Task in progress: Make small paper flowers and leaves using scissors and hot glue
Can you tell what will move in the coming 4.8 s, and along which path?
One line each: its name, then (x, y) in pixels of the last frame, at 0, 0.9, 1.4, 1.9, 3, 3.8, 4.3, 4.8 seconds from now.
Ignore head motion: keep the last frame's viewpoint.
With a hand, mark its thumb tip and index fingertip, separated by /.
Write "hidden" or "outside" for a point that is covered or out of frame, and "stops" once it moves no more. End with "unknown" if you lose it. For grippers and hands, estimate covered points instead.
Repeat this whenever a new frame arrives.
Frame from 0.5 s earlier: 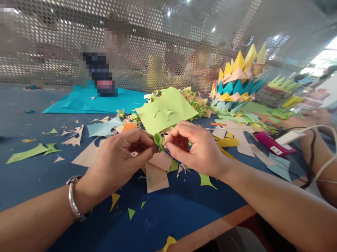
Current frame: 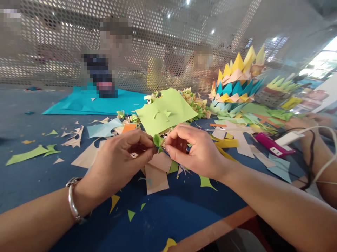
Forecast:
small green and blue paper flower: (158, 142) (158, 143) (158, 144) (159, 144) (156, 139) (170, 130) (194, 105) hidden
left hand: (151, 150)/(153, 152) (150, 151)/(153, 153) (151, 151)/(153, 154) (152, 151)/(153, 153) (154, 144)/(150, 145) (154, 143)/(150, 142) (149, 146)/(149, 148) (142, 141)/(143, 138)
right hand: (167, 148)/(172, 153) (166, 151)/(168, 153) (166, 151)/(168, 154) (168, 148)/(169, 152) (173, 135)/(174, 139) (179, 133)/(182, 138) (200, 112)/(202, 116) (199, 109)/(201, 114)

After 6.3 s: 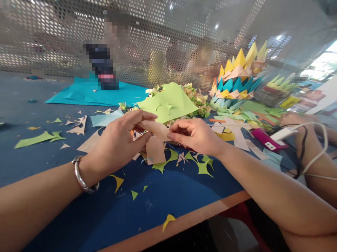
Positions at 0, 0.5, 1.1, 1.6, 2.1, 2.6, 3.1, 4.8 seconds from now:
pale pink paper square: (156, 130) (158, 122) (136, 106) (133, 94) (134, 113) (129, 109) (131, 107) (124, 101)
brown cardboard disc: hidden hidden (142, 144) (142, 144) (142, 144) (142, 143) (151, 118) hidden
left hand: (148, 132)/(154, 122) (153, 132)/(159, 133) (139, 107)/(140, 103) (135, 99)/(137, 98) (141, 115)/(139, 112) (137, 109)/(139, 111) (139, 109)/(139, 115) (128, 102)/(129, 109)
right hand: (166, 137)/(172, 141) (168, 132)/(177, 137) (158, 168)/(158, 162) (159, 169)/(163, 169) (159, 168)/(166, 171) (141, 153)/(149, 142) (149, 129)/(150, 111) (113, 168)/(117, 150)

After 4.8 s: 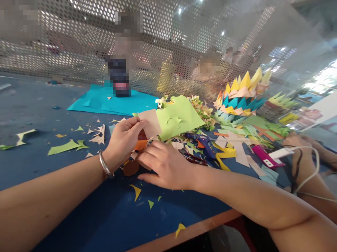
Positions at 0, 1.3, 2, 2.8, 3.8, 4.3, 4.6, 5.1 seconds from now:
pale pink paper square: (150, 123) (157, 128) (147, 123) (156, 129) (156, 125) stops
brown cardboard disc: hidden (159, 157) (159, 157) (159, 144) (163, 133) stops
brown cardboard disc: (131, 167) (161, 139) (155, 168) (152, 170) stops
left hand: (149, 121)/(149, 126) (164, 133)/(161, 136) (153, 125)/(152, 121) (160, 136)/(158, 135) (161, 131)/(162, 135) (160, 130)/(165, 130) (160, 128)/(162, 130) (161, 130)/(162, 128)
right hand: (135, 179)/(137, 162) (161, 143)/(158, 137) (151, 169)/(154, 158) (167, 142)/(162, 142) (169, 132)/(170, 130) (167, 134)/(168, 129) (167, 135)/(169, 131) (168, 133)/(170, 133)

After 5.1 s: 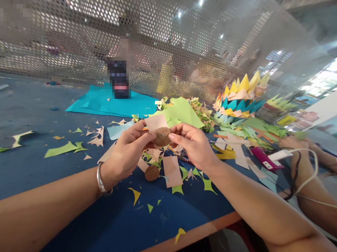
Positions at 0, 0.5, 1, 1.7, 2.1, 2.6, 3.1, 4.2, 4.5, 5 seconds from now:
pale pink paper square: (157, 125) (155, 126) (154, 126) (157, 128) (164, 132) (161, 128) (157, 126) (163, 129) (164, 129) (166, 130)
brown cardboard disc: (163, 137) (160, 138) (156, 136) (159, 139) (167, 144) (165, 140) (162, 138) (162, 142) stops
dark red scissors: (184, 159) (184, 159) (184, 159) (198, 154) (186, 146) (183, 150) (180, 138) (178, 141) stops
left hand: (161, 132)/(162, 131) (165, 136)/(165, 138) (161, 135)/(159, 136) (163, 137)/(163, 139) (172, 143)/(170, 148) (170, 139)/(167, 140) (166, 136)/(165, 138) (167, 139)/(166, 143) (167, 140)/(164, 148) (169, 142)/(165, 150)
right hand: (167, 135)/(169, 135) (167, 139)/(168, 137) (191, 155)/(193, 157) (198, 157)/(205, 162) (183, 148)/(185, 151) (174, 139)/(175, 143) (183, 132)/(177, 148) (179, 141)/(180, 156) stops

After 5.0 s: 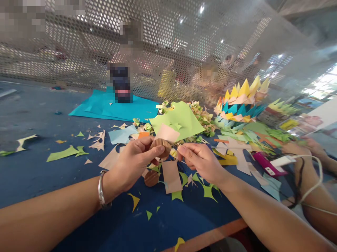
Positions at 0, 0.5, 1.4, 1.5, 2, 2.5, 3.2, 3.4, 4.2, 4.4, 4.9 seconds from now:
pale pink paper square: (166, 136) (168, 136) (172, 139) (172, 139) (171, 141) (171, 142) (169, 144) (168, 144) (169, 152) (169, 151) (166, 148)
brown cardboard disc: (162, 148) (162, 148) (164, 150) (164, 150) (162, 150) (163, 151) (162, 151) (162, 152) (170, 158) (169, 156) (167, 154)
dark red scissors: (177, 148) (177, 148) (177, 150) (177, 150) (177, 149) (177, 149) (177, 149) (177, 150) (184, 145) (185, 145) (179, 150)
left hand: (168, 147)/(165, 156) (168, 148)/(163, 154) (170, 150)/(164, 158) (170, 150)/(162, 160) (170, 152)/(159, 161) (170, 152)/(154, 165) (168, 154)/(159, 165) (169, 157)/(162, 165) (177, 161)/(169, 167) (173, 152)/(172, 161) (173, 155)/(173, 161)
right hand: (179, 147)/(181, 163) (179, 147)/(182, 162) (180, 147)/(182, 163) (180, 147)/(182, 163) (178, 148)/(182, 163) (179, 149)/(184, 163) (179, 149)/(185, 164) (179, 149)/(185, 164) (175, 153)/(179, 154) (176, 153)/(181, 155) (178, 153)/(183, 164)

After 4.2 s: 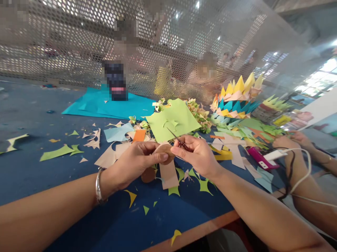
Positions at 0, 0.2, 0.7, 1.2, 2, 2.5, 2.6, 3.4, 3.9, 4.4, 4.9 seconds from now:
pale pink paper square: (164, 148) (164, 147) (162, 144) (162, 144) (159, 146) (157, 143) (157, 143) (154, 137) (159, 141) stops
brown cardboard disc: (165, 154) (165, 152) (163, 150) (163, 150) (161, 152) (159, 151) (160, 151) (155, 142) (160, 146) (162, 150) (161, 150)
dark red scissors: (179, 141) (180, 141) (174, 146) (174, 146) (173, 150) (173, 148) stops
left hand: (173, 157)/(165, 163) (169, 147)/(167, 157) (168, 150)/(169, 157) (169, 154)/(168, 159) (169, 156)/(168, 160) (167, 153)/(164, 154) (167, 153)/(163, 153) (162, 142)/(160, 144) (168, 149)/(166, 151) (171, 152)/(167, 154) (169, 153)/(166, 157)
right hand: (171, 149)/(175, 151) (171, 148)/(177, 151) (173, 149)/(178, 160) (175, 149)/(183, 162) (173, 152)/(185, 163) (171, 152)/(185, 161) (171, 151)/(182, 158) (175, 146)/(177, 159) (173, 147)/(176, 161) (173, 148)/(179, 162) (173, 148)/(181, 162)

